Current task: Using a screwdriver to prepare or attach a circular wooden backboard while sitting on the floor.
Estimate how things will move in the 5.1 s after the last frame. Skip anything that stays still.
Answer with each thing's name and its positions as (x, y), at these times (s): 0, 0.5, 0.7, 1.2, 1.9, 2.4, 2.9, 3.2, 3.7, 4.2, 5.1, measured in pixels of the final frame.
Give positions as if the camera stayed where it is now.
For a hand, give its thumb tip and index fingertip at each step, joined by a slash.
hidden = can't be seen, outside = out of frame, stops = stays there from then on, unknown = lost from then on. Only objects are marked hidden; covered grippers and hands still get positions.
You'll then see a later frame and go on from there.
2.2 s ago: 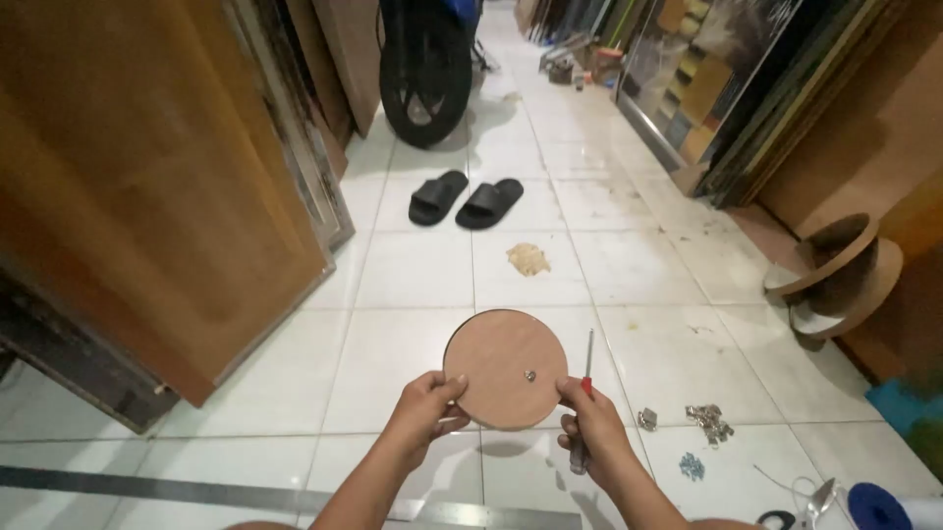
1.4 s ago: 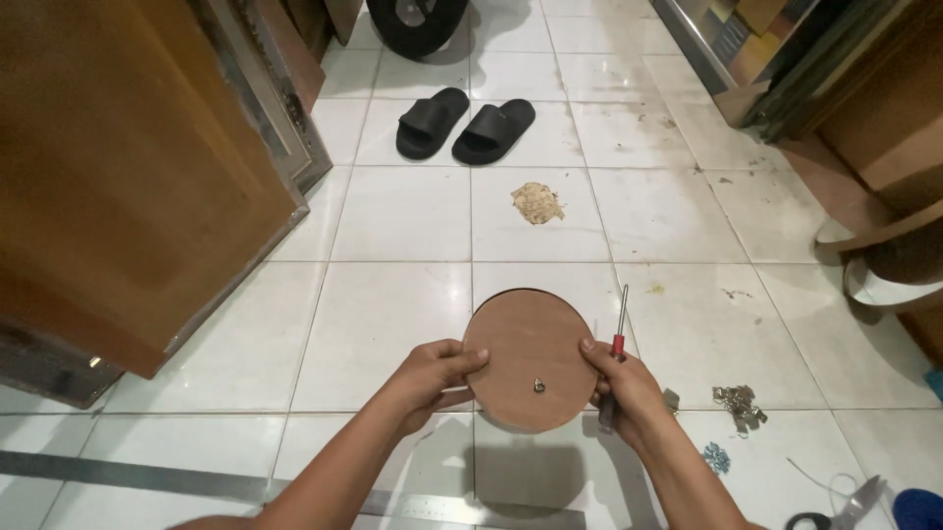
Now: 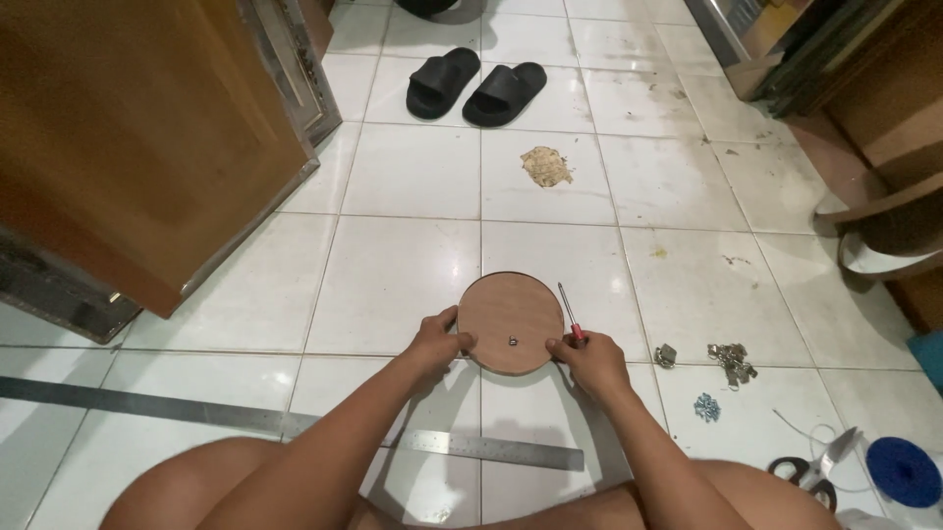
screwdriver with red and dark handle: (578, 333) (551, 300) (552, 303) (548, 305) (537, 311) (531, 306) (523, 311) (535, 315) (538, 308) (527, 304) (534, 308)
left hand: (482, 340)/(464, 310) (512, 377)/(508, 333) (516, 382)/(511, 340) (514, 390)/(513, 344) (504, 410)/(516, 348) (504, 415)/(517, 347) (508, 422)/(513, 354) (510, 414)/(520, 348) stops
right hand: (550, 345)/(563, 347) (561, 326)/(583, 302) (560, 322)/(583, 311) (572, 299)/(586, 274) (540, 308)/(548, 277) (528, 276)/(563, 277) (523, 307)/(501, 300) (518, 292)/(553, 256) (539, 296)/(530, 249) (539, 302)/(518, 279) (535, 307)/(515, 270)

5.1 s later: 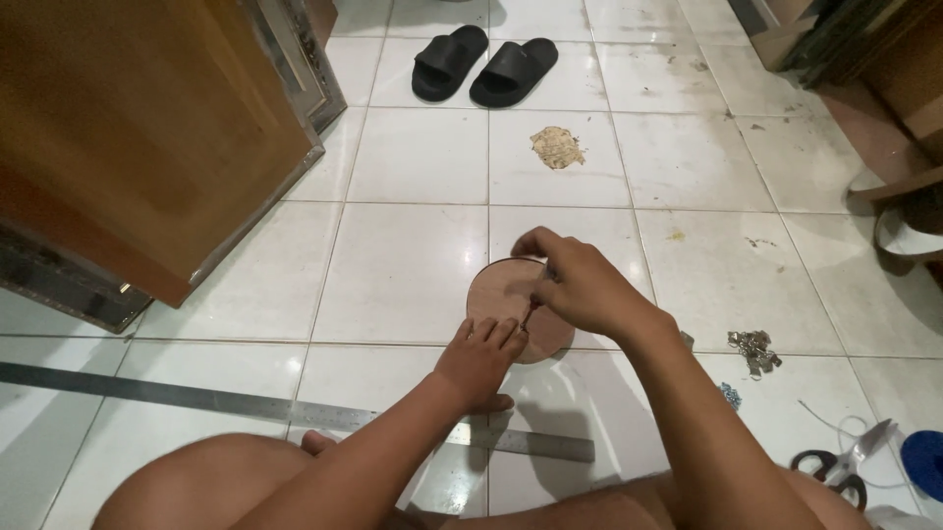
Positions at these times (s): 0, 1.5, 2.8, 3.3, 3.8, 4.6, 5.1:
right hand: (535, 296)/(514, 258) (546, 267)/(564, 272) (540, 297)/(518, 240) (521, 285)/(539, 234) (539, 288)/(534, 243) (552, 271)/(557, 253) (542, 293)/(515, 274)

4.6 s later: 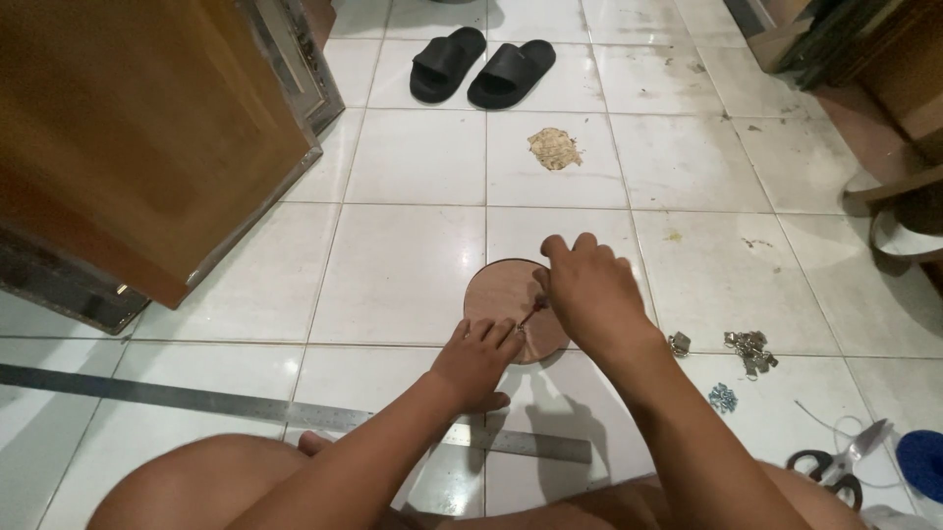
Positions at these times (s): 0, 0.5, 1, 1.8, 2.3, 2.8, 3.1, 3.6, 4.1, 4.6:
right hand: (550, 271)/(555, 253) (540, 293)/(513, 274) (544, 277)/(542, 243) (558, 275)/(567, 247) (545, 330)/(509, 301) (540, 271)/(569, 286) (567, 302)/(537, 280) (580, 285)/(588, 278) (527, 312)/(522, 265) (570, 311)/(542, 278)

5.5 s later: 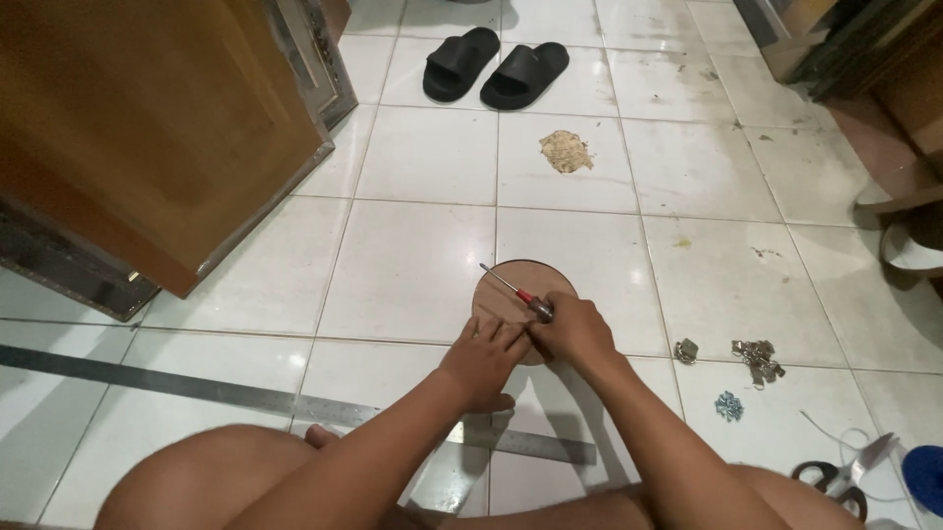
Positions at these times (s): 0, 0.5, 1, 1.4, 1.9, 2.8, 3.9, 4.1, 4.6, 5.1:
screwdriver with red and dark handle: (526, 297) (533, 280) (760, 305) (747, 369) (749, 365) (539, 309) (533, 314) (601, 286) (796, 403) (819, 367)
small metal ring hanger: (530, 331) (530, 331) (530, 331) (530, 331) (530, 331) (531, 328) (531, 336) (601, 362) (776, 427) (769, 420)
left hand: (512, 402)/(528, 341) (510, 406)/(525, 344) (509, 406)/(530, 339) (508, 411)/(528, 345) (505, 409)/(526, 344) (506, 384)/(510, 325) (506, 395)/(511, 336) (514, 384)/(513, 331) (525, 389)/(523, 332) (522, 389)/(522, 340)
right hand: (535, 328)/(545, 322) (538, 322)/(545, 307) (741, 354)/(761, 348) (737, 420)/(753, 412) (730, 408)/(748, 409) (542, 336)/(542, 321) (538, 337)/(547, 330) (599, 310)/(606, 298) (777, 426)/(787, 422) (800, 382)/(804, 398)

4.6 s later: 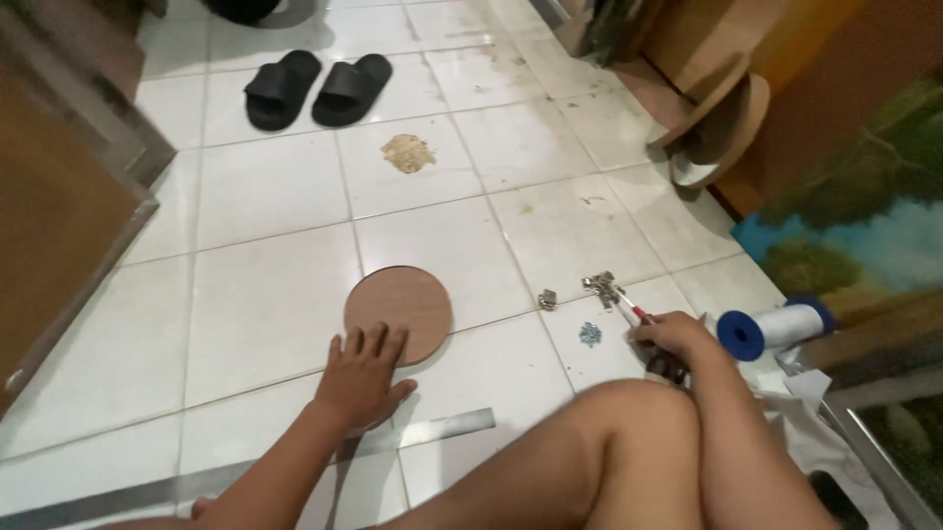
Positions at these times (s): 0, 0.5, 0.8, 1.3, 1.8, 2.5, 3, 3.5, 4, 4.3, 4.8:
small round mirror with wooden backboard: (398, 315) (398, 315) (399, 315) (398, 317) (390, 336) outside hidden hidden outside hidden outside
screwdriver with red and dark handle: (639, 314) (642, 279) (528, 236) (457, 280) (477, 305) (226, 433) hidden outside outside hidden outside
left hand: (415, 382)/(401, 331) (413, 383)/(402, 338) (371, 324)/(338, 302) (354, 328)/(334, 323) (326, 357)/(333, 326) outside unknown
right hand: (630, 337)/(640, 331) (631, 296)/(641, 307) (507, 264)/(504, 256) (437, 305)/(447, 300) (453, 320)/(442, 317) (117, 515)/(115, 470) unknown

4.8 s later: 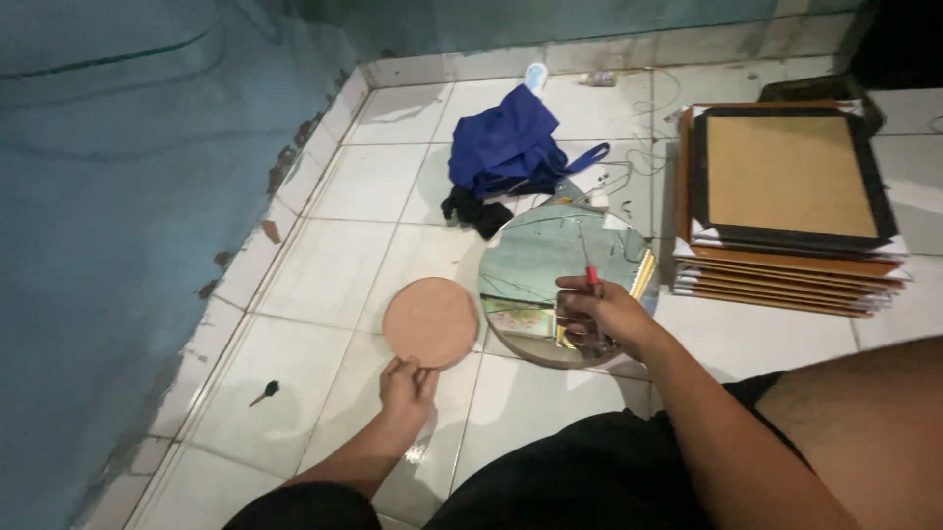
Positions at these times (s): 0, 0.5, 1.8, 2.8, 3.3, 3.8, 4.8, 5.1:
screwdriver with red and dark handle: (592, 275) (605, 273) (638, 258) (692, 238) outside outside hidden hidden
left hand: (417, 357)/(417, 349) (428, 354)/(423, 358) (400, 286)/(378, 299) (464, 238)/(445, 239) outside outside unknown
right hand: (567, 307)/(559, 288) (579, 298)/(572, 280) (602, 281)/(598, 263) (642, 248)/(638, 231) outside outside unknown

